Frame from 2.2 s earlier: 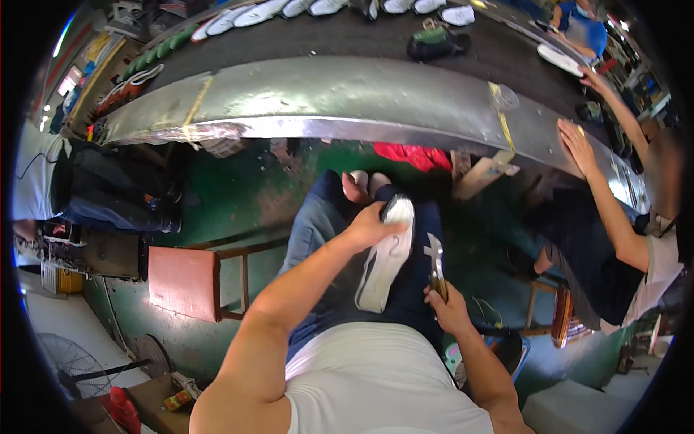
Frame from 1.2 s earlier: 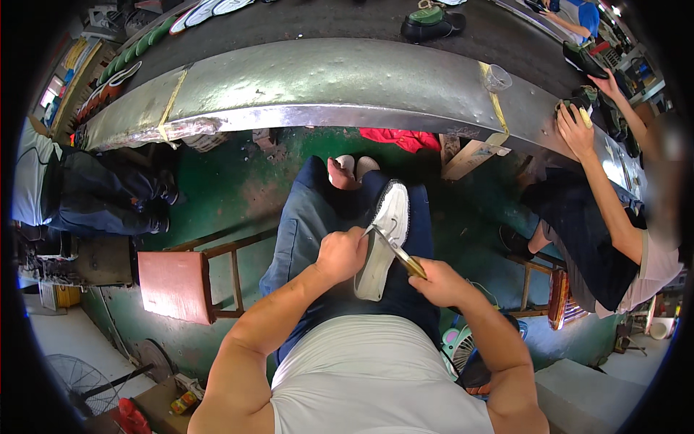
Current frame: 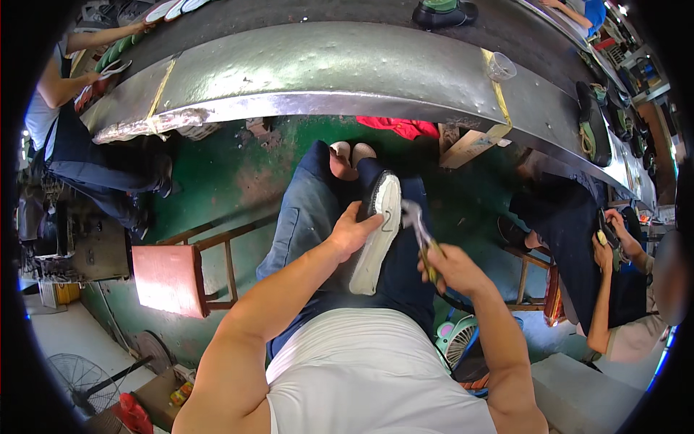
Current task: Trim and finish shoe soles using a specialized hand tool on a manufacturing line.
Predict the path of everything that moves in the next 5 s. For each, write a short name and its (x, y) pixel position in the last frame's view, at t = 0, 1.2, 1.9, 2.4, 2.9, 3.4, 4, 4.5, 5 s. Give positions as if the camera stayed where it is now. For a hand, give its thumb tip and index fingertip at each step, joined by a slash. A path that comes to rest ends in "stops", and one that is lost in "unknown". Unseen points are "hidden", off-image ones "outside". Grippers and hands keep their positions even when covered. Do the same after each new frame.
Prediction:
metal lasting pliers: (422, 235) (397, 279) (408, 282) (395, 270) (437, 200) (470, 87) (465, 92) (472, 115) (456, 92)
black shoe with white sole on green last: (376, 232) (379, 238) (380, 237) (379, 238) (372, 230) (395, 0) outside stops
left hand: (382, 217)/(370, 206) (384, 235)/(367, 210) (371, 266)/(350, 225) (368, 273)/(348, 226) (356, 264)/(348, 224) (375, 9)/outside outside outside outside/(287, 4)
right hand: (426, 251)/(419, 257) (407, 300)/(411, 293) (420, 303)/(416, 305) (400, 278)/(405, 274) (444, 216)/(435, 225) (471, 106)/(488, 90) (468, 112)/(486, 95) (468, 125)/(490, 108) (460, 110)/(479, 91)

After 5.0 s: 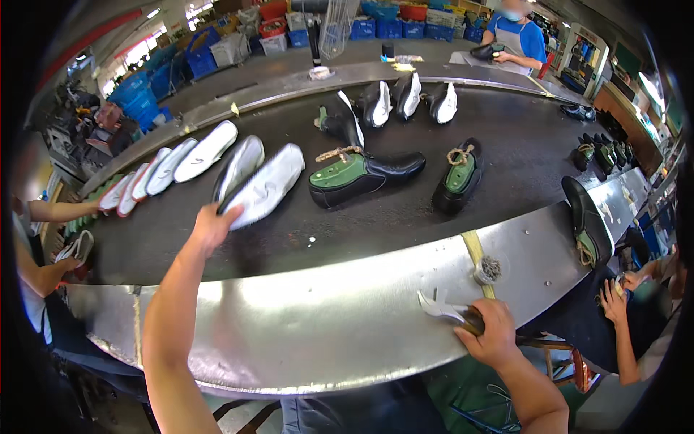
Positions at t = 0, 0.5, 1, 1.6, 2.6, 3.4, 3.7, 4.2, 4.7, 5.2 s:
metal lasting pliers: (450, 312) (433, 398) outside (435, 421) (430, 413) outside outside outside outside outside
black shoe with white sole on green last: (266, 187) (232, 329) (253, 403) outside outside outside outside outside outside outside
black shoe with white sole on green last: (239, 171) (181, 307) (195, 325) stops
left hand: (241, 208)/(229, 212) (218, 372)/(191, 345) outside/(247, 406) outside/(386, 430) (386, 431)/(381, 424) outside/(352, 428) outside/(368, 432) outside/(380, 423) outside/(389, 413) outside/(388, 421)
right hand: (457, 332)/(475, 306) (428, 394)/(444, 374) outside/(414, 431) (423, 433)/(430, 413) (415, 430)/(421, 408) outside outside outside outside outside

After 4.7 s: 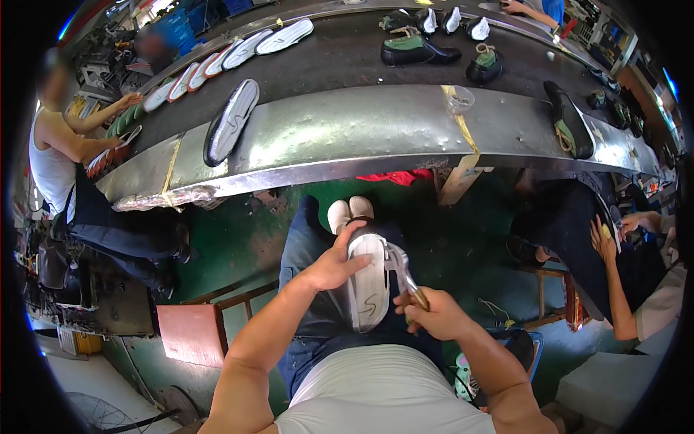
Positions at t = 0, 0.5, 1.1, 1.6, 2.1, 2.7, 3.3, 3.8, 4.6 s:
metal lasting pliers: (406, 278) (398, 280) (388, 281) (374, 277) (373, 303) (371, 331) (390, 331) stops
black shoe with white sole on green last: (368, 278) (367, 281) (365, 284) (345, 280) (366, 304) (357, 288) (354, 259) (359, 268) (366, 292)
left hand: (370, 261)/(367, 225) (368, 269)/(364, 232) (362, 256)/(363, 229) (336, 250)/(333, 225) (370, 333)/(356, 272) (332, 257)/(359, 264) (352, 282)/(344, 244) (345, 246)/(344, 241) (345, 300)/(364, 276)
right hand: (407, 306)/(400, 299) (400, 307)/(395, 295) (392, 299)/(382, 299) (391, 297)/(385, 277) (386, 283)/(369, 295) (378, 289)/(383, 301) (360, 283)/(359, 227) (369, 264)/(373, 248) (387, 302)/(379, 286)

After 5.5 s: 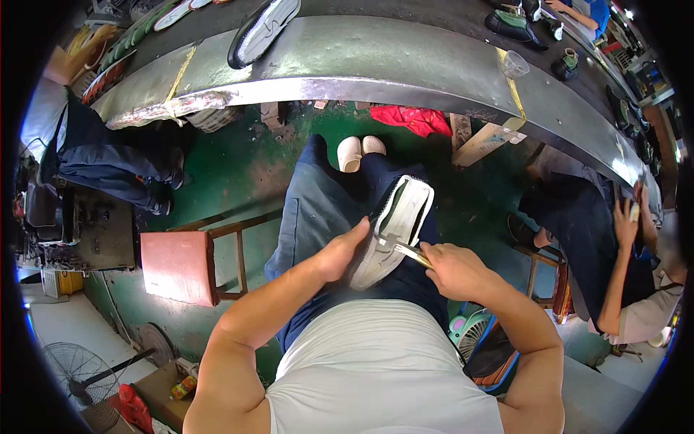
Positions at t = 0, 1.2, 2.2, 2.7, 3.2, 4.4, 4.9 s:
metal lasting pliers: (409, 252) (424, 211) (450, 240) (411, 245) (405, 231) (417, 198) (396, 266)
black shoe with white sole on green last: (390, 232) (394, 226) (395, 202) (387, 226) stops
left hand: (369, 232)/(371, 224) (390, 248)/(399, 217) (408, 185)/(390, 143) (367, 226)/(365, 225) (371, 213)/(377, 203) (388, 227)/(369, 194) (396, 226)/(387, 208)
right hand: (429, 273)/(425, 256) (426, 232)/(429, 235) (446, 257)/(437, 257) (422, 272)/(419, 257) (414, 254)/(421, 250) (417, 223)/(421, 236) (415, 282)/(414, 261)

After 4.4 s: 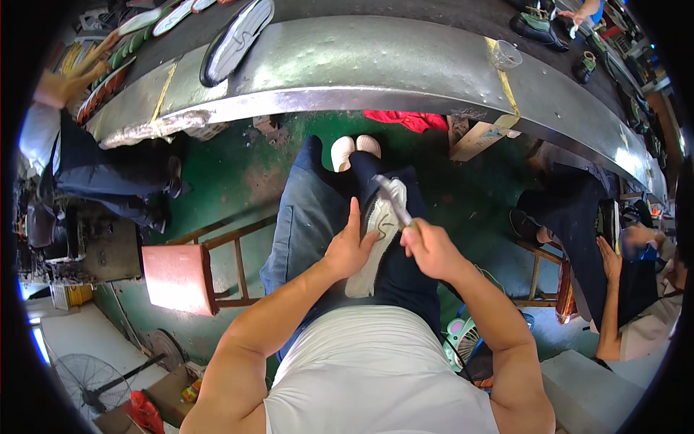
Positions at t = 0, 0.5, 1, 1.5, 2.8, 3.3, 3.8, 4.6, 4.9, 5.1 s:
metal lasting pliers: (399, 208) (381, 278) (372, 290) (383, 297) (385, 289) (395, 289) stops
black shoe with white sole on green last: (376, 235) (374, 240) (374, 239) (376, 241) (366, 117) (372, 118) (372, 115) (387, 88) (370, 107) (371, 110)
left hand: (375, 236)/(354, 202) (382, 235)/(375, 215) (378, 232)/(369, 211) (376, 239)/(365, 211) (328, 112)/(380, 123) (328, 101)/(388, 101) (329, 106)/(391, 107) (370, 42)/(411, 65) (351, 93)/(353, 72) (362, 138)/(353, 84)
right hand: (402, 233)/(408, 245) (403, 292)/(401, 270) (400, 295)/(398, 279) (406, 304)/(402, 292) (403, 291)/(415, 264) (368, 199)/(397, 123) (376, 202)/(397, 169) (397, 105)/(401, 70) (368, 142)/(391, 106) (371, 176)/(384, 152)

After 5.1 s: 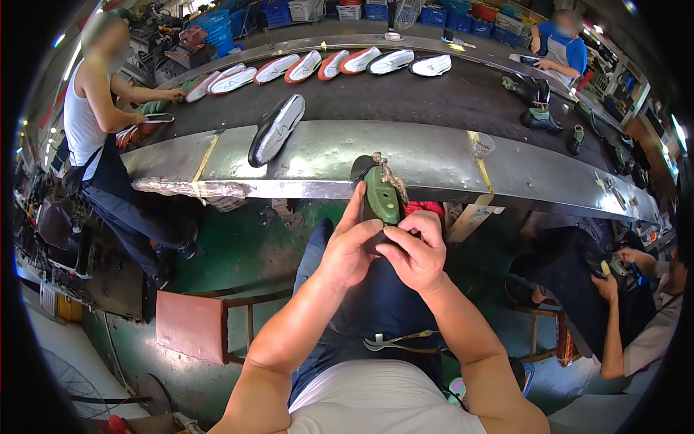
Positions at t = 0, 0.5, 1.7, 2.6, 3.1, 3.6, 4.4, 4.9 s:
metal lasting pliers: (397, 343) (397, 343) (389, 332) (417, 299) (390, 301) (401, 312) (392, 257) (408, 280)
black shoe with white sole on green last: (380, 201) (373, 202) (410, 96) stops
black shoe with white sole on green last: (276, 130) (276, 130) (281, 130) (363, 293) (365, 305) (363, 294) (365, 289) (379, 295)
left hand: (374, 220)/(367, 182) (347, 208)/(375, 197) (291, 107)/(276, 91) (357, 273)/(352, 241) (363, 275)/(366, 252) (365, 274)/(364, 247) (359, 303)/(352, 273) (361, 294)/(376, 280)
right hand: (380, 245)/(389, 228) (380, 251)/(394, 232) (409, 339)/(415, 334) (417, 327)/(412, 320) (393, 320)/(387, 315) (416, 328)/(414, 311) (373, 289)/(391, 266) (394, 299)/(402, 288)

